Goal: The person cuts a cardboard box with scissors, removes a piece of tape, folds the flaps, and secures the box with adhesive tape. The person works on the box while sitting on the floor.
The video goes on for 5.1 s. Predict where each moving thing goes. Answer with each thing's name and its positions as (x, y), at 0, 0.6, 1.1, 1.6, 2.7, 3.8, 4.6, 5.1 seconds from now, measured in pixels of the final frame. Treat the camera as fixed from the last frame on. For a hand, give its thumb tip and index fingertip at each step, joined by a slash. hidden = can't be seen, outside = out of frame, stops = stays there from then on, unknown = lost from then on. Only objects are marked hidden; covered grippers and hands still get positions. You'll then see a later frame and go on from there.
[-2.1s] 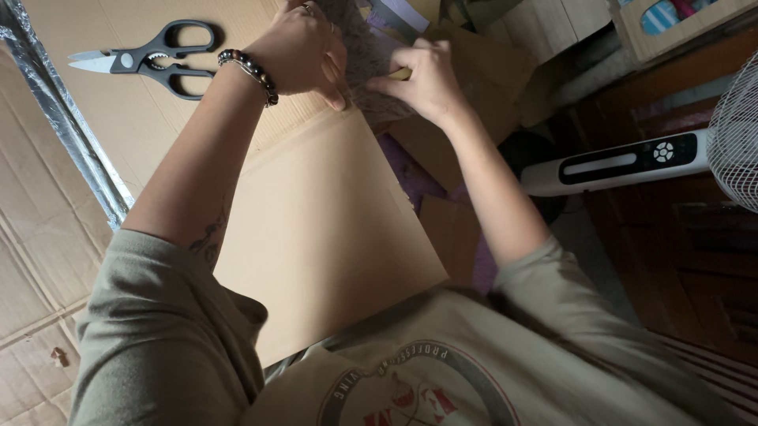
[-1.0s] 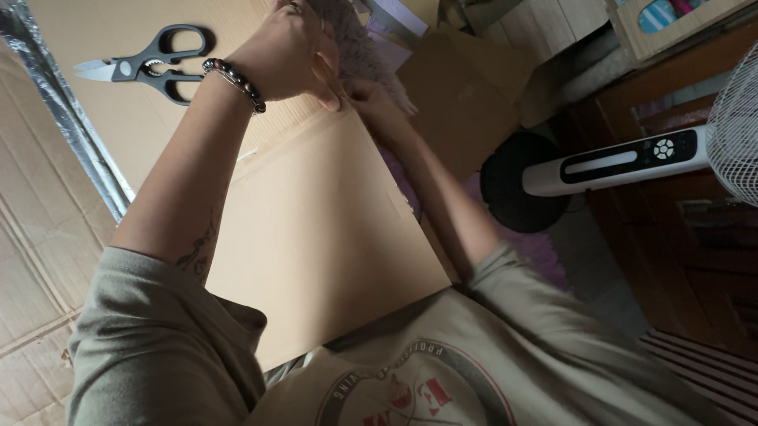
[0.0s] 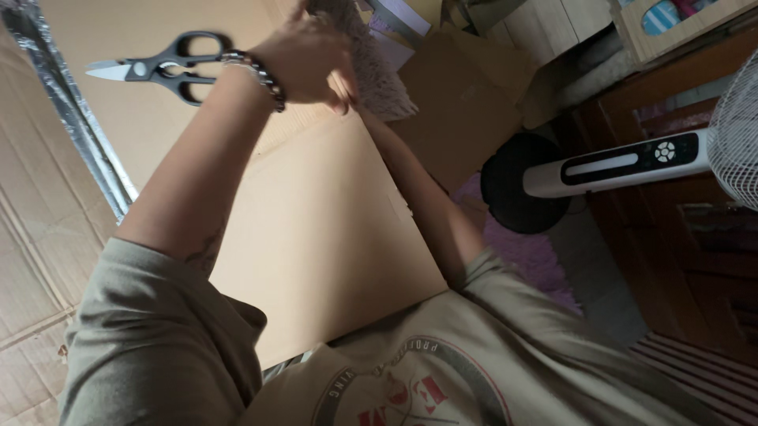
flattened cardboard box: (261, 183) (260, 189) (189, 251) (186, 246) (166, 253) (158, 236) (78, 296) (224, 220)
left hand: (340, 118)/(349, 97) (327, 100)/(338, 88) (187, 67)/(187, 51) (238, 68)/(228, 61) (82, 257)/(32, 240) outside outside outside
right hand: (337, 97)/(320, 75) (327, 101)/(317, 83) (228, 97)/(210, 61) (272, 94)/(261, 78) (346, 91)/(349, 101) (391, 93)/(390, 90) outside unknown

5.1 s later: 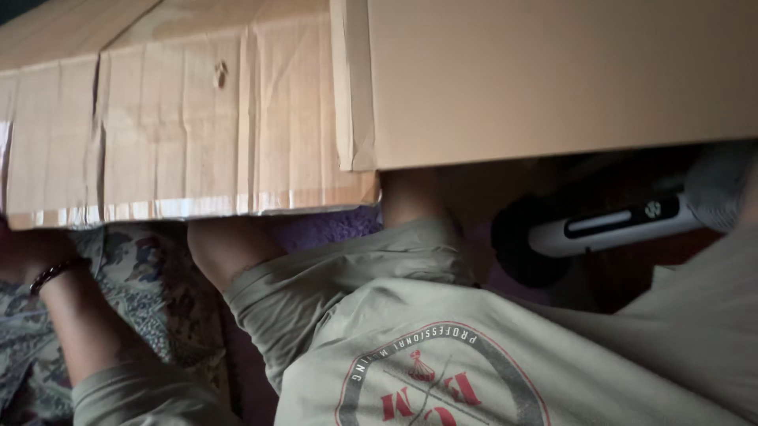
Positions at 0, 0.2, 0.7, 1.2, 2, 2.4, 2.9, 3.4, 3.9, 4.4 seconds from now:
flattened cardboard box: (343, 101) (336, 90) (322, 90) (320, 95) (325, 112) (339, 110) (347, 114) (320, 116) (314, 138) (319, 153)
left hand: (24, 228)/(24, 224) (59, 221)/(59, 216) (75, 235)/(70, 226) (293, 100)/(280, 85) (327, 129)/(316, 133) (344, 144)/(316, 132) (344, 155)/(322, 133) (314, 244)/(315, 248) (318, 226)/(310, 234) (330, 220)/(307, 218)

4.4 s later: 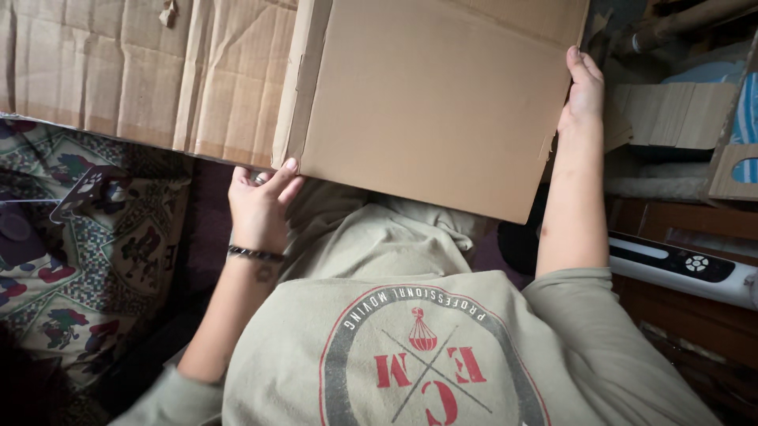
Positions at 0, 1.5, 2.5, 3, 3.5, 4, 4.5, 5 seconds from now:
flattened cardboard box: (302, 89) (301, 85) (307, 62) (341, 43) (355, 29) (359, 30) stops
left hand: (293, 162)/(269, 153) (302, 187)/(305, 182) (308, 152)/(297, 147) (317, 159)/(233, 110) (474, 76)/(484, 14) (408, 40)/outside (388, 16)/outside (394, 36)/outside
right hand: (577, 46)/(563, 53) (568, 59)/(556, 57) (565, 53)/(562, 63) (561, 59)/(555, 63) (552, 59)/(552, 72) stops

